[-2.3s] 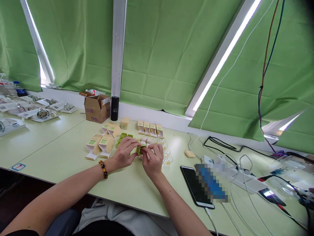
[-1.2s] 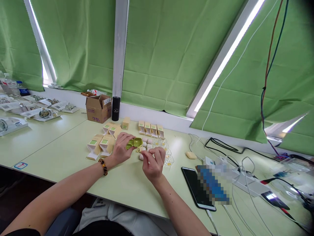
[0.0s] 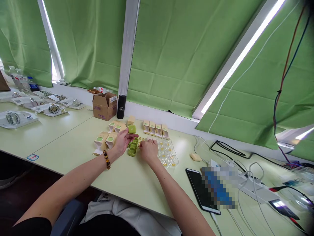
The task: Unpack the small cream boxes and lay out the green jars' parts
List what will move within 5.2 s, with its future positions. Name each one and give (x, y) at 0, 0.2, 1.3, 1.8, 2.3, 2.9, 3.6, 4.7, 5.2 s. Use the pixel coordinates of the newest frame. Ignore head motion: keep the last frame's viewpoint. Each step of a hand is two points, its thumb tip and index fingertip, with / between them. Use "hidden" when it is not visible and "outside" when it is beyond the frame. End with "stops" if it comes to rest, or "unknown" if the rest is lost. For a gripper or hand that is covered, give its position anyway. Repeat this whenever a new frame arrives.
green plastic jar base: (132, 129) (132, 129) (125, 143) (124, 150) (124, 149) (124, 149) (124, 149) hidden hidden
small cream box: (130, 122) (130, 122) (130, 122) (130, 122) (130, 122) (130, 122) (132, 121) (147, 148) (153, 149)
left hand: (129, 127)/(131, 131) (129, 127)/(130, 132) (123, 147)/(122, 150) (120, 151)/(119, 156) (119, 150)/(119, 154) (124, 130)/(124, 133) (136, 126)/(135, 124) (139, 148)/(142, 137) (142, 146)/(146, 141)
right hand: (142, 147)/(141, 149) (141, 148)/(140, 150) (144, 156)/(142, 158) (133, 165)/(130, 162) (133, 165)/(130, 162) (133, 165)/(131, 165) (132, 166)/(131, 166) (145, 156)/(152, 141) (150, 155)/(157, 143)

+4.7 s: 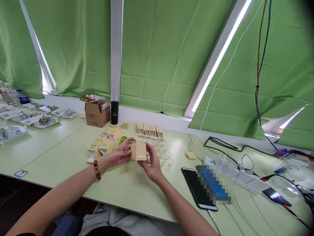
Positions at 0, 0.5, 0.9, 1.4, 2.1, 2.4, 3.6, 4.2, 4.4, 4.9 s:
small cream box: (139, 151) (145, 152) (139, 152) (138, 151) (139, 151) (140, 151) (136, 149) (136, 144) stops
clear plastic jar cover: hidden hidden hidden hidden hidden hidden hidden (140, 150) (138, 156) (138, 155)
left hand: (132, 152)/(135, 141) (135, 150)/(139, 145) (133, 154)/(139, 148) (132, 154)/(137, 145) (132, 155)/(137, 146) (131, 155)/(140, 151) (129, 153)/(142, 145) (127, 148)/(135, 138) (128, 151)/(140, 143) (129, 150)/(138, 141)
right hand: (139, 160)/(145, 144) (144, 159)/(149, 145) (144, 160)/(151, 147) (145, 156)/(147, 145) (154, 153)/(153, 143) (156, 150)/(154, 143) (146, 150)/(145, 151) (150, 149)/(150, 150) (147, 150)/(146, 154) (147, 150)/(147, 152)

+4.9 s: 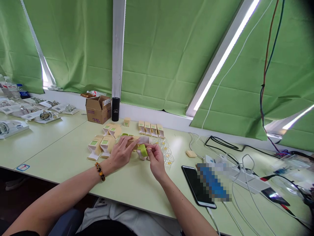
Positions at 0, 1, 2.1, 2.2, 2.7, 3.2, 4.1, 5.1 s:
small cream box: (137, 142) (130, 136) (134, 139) (136, 140) (144, 143) (140, 138) (146, 133) (144, 137)
green plastic jar base: (143, 150) (142, 160) (139, 164) stops
clear plastic jar cover: (139, 153) (139, 165) (139, 169) stops
left hand: (130, 147)/(139, 139) (129, 141)/(128, 128) (128, 138)/(133, 134) (129, 140)/(134, 135) (134, 146)/(137, 136) (135, 146)/(135, 135) (141, 143)/(140, 131) (140, 142)/(139, 135)
right hand: (148, 147)/(148, 149) (144, 156)/(142, 158) (141, 158)/(139, 154) (142, 152)/(140, 149) (146, 146)/(145, 143) (141, 141)/(141, 139) (148, 136)/(147, 137) (146, 139)/(147, 137)

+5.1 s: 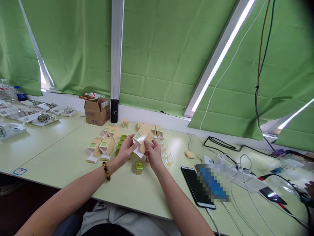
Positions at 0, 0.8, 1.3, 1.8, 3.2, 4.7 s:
small cream box: (143, 138) (139, 133) (143, 149) (147, 136) (134, 127) (133, 127)
green plastic jar base: (139, 166) (139, 166) (139, 166) (139, 166) (139, 166) (139, 147)
clear plastic jar cover: (138, 171) (138, 171) (138, 171) (138, 171) (138, 171) (145, 149)
left hand: (139, 144)/(138, 137) (136, 139)/(133, 137) (133, 146)/(135, 146) (141, 140)/(138, 143) (135, 129)/(135, 131) (137, 149)/(141, 142)
right hand: (145, 140)/(146, 138) (144, 141)/(147, 136) (149, 148)/(154, 136) (151, 144)/(150, 146) (153, 145)/(151, 144) (141, 153)/(145, 143)

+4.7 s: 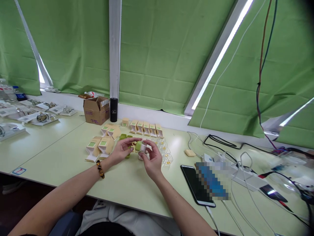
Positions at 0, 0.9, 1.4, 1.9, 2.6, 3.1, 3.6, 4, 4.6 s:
green plastic jar base: (138, 146) (126, 135) (126, 135) (126, 135) (127, 135) (127, 136) (133, 143) (141, 144) (140, 145)
clear plastic jar cover: (144, 148) (143, 146) (147, 141) (160, 140) (167, 171) stops
pale pink rounded insert: (143, 147) (130, 136) (130, 136) (130, 136) (130, 136) (131, 136) (136, 144) (143, 143) (137, 144)
left hand: (136, 148)/(140, 140) (126, 132)/(123, 134) (126, 133)/(123, 136) (125, 132)/(123, 135) (126, 133)/(124, 136) (128, 135)/(125, 136) (136, 145)/(137, 142) (135, 143)/(135, 137) (134, 148)/(139, 141)
right hand: (140, 151)/(145, 142) (148, 148)/(147, 138) (151, 145)/(152, 144) (165, 139)/(162, 139) (172, 172)/(171, 174) (170, 164)/(169, 157) (134, 150)/(137, 138) (139, 148)/(144, 139) (139, 150)/(145, 136)

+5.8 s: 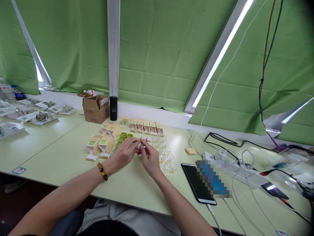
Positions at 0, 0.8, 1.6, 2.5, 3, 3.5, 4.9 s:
green plastic jar base: (142, 142) (143, 146) (149, 139) (160, 135) (155, 136) (140, 145) (141, 145)
pale pink rounded insert: (139, 146) (138, 144) (125, 131) (151, 161) (151, 162) hidden hidden
left hand: (136, 149)/(143, 142) (134, 146)/(140, 140) (124, 130)/(126, 129) (152, 163)/(151, 161) (143, 145)/(143, 146) (136, 150)/(142, 139) (136, 144)/(139, 142)
right hand: (141, 146)/(138, 138) (139, 149)/(138, 139) (148, 142)/(151, 135) (160, 137)/(163, 131) (155, 139)/(159, 131) (142, 148)/(144, 140) (141, 150)/(143, 139)

